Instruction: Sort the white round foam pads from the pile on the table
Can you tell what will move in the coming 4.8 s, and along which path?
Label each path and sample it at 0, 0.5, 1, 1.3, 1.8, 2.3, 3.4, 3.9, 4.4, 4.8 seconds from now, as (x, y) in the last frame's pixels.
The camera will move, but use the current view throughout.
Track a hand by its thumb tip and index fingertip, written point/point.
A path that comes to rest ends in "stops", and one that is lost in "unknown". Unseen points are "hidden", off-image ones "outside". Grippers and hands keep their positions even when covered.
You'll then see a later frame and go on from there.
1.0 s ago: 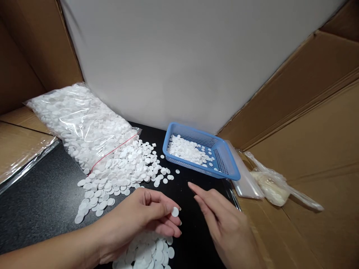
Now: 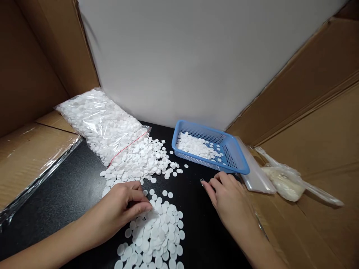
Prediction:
metal thread snips: (204, 183) (213, 199) stops
large handful of white foam pads: (156, 233) (156, 233) (143, 234) (142, 225) (176, 169) (199, 131) hidden hidden hidden hidden
small handful of white foam pads: hidden hidden hidden hidden hidden (157, 223) (155, 231) (154, 242) (140, 244) (149, 229)
left hand: (151, 201)/(145, 218) (77, 213)/(89, 196) (121, 253)/(130, 250) (122, 253)/(131, 255) (146, 247)/(151, 199) (142, 241)/(144, 192) (150, 209)/(161, 192) (145, 223)/(154, 203) (128, 195)/(141, 195) (123, 194)/(134, 195)
right hand: (204, 179)/(209, 189) (207, 203)/(202, 186) outside/(123, 222) (122, 256)/(126, 225) (135, 222)/(132, 217) (182, 130)/(183, 127) (175, 234)/(155, 198) outside/(157, 217) outside/(130, 219) (137, 239)/(133, 246)

